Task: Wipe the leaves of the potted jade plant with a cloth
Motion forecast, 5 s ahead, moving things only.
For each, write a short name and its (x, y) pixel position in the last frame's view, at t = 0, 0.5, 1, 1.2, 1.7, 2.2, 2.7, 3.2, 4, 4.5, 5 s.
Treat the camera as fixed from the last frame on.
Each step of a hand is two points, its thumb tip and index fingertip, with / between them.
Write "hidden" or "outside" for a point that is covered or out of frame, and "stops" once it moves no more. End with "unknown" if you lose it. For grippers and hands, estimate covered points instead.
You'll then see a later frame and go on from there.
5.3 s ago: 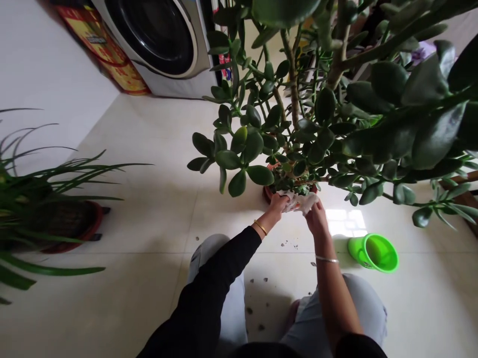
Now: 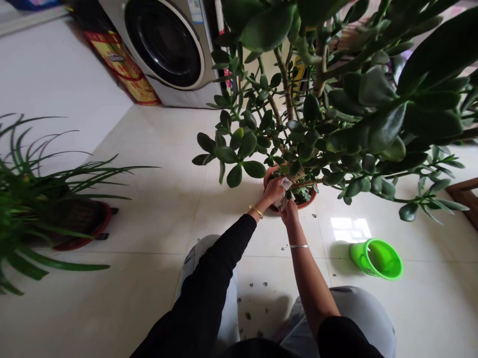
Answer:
white cloth: (285, 193) (278, 192) (273, 209) (277, 210) (286, 197) (291, 196) (287, 201) (280, 212) (287, 220) (282, 201) (280, 197)

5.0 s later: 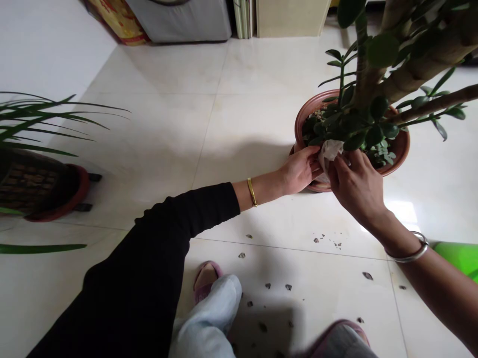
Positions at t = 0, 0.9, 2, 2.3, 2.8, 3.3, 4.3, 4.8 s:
white cloth: (331, 152) (329, 151) (346, 156) (340, 155) (336, 161) (346, 174) (334, 184) (307, 160)
right hand: (331, 165)/(326, 157) (330, 168)/(321, 164) (347, 161)/(338, 158) (342, 164)/(338, 159) (342, 168)/(337, 162) (355, 159)/(347, 150) (341, 192)/(334, 188) (317, 166)/(304, 143)

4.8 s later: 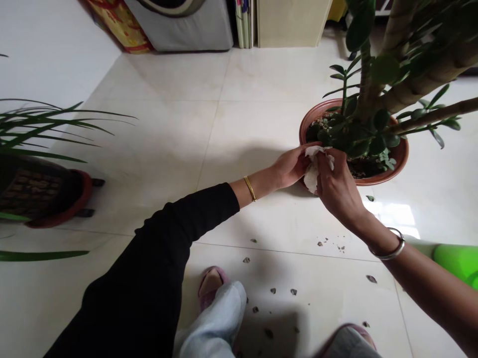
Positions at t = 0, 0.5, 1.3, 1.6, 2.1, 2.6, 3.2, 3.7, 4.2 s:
white cloth: (314, 166) (316, 163) (316, 155) (318, 155) (317, 154) (312, 161) (295, 144) (311, 142) (317, 139)
left hand: (315, 147)/(321, 144) (313, 149)/(319, 146) (323, 145)/(327, 139) (323, 146)/(322, 146) (322, 147)/(325, 144) (312, 149)/(319, 151) (295, 139)/(298, 134) (317, 134)/(319, 126) (325, 138)/(325, 129)
right hand: (323, 172)/(311, 149) (327, 176)/(313, 150) (331, 169)/(315, 141) (330, 167)/(316, 142) (328, 166)/(314, 146) (329, 174)/(308, 152) (320, 176)/(323, 160) (308, 164)/(332, 134) (310, 159)/(322, 135)

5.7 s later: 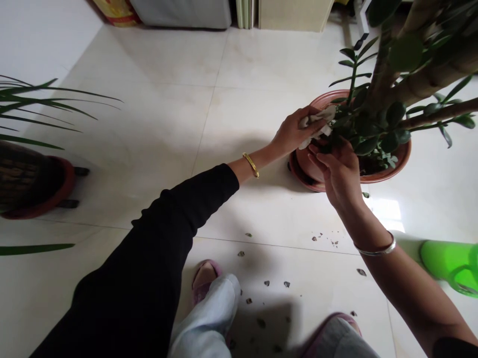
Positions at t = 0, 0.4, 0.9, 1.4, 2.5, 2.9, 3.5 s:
white cloth: (318, 124) (324, 130) (325, 128) (302, 124) (314, 129) (318, 130) (296, 171)
left hand: (326, 122)/(323, 118) (338, 138)/(334, 127) (340, 128)/(335, 125) (314, 117)/(310, 114) unknown
right hand: (315, 155)/(329, 134) (312, 157)/(330, 133) (315, 156)/(332, 136) (314, 161)/(333, 133) (331, 167)/(342, 153) (335, 167)/(346, 153) (346, 168)/(347, 154)

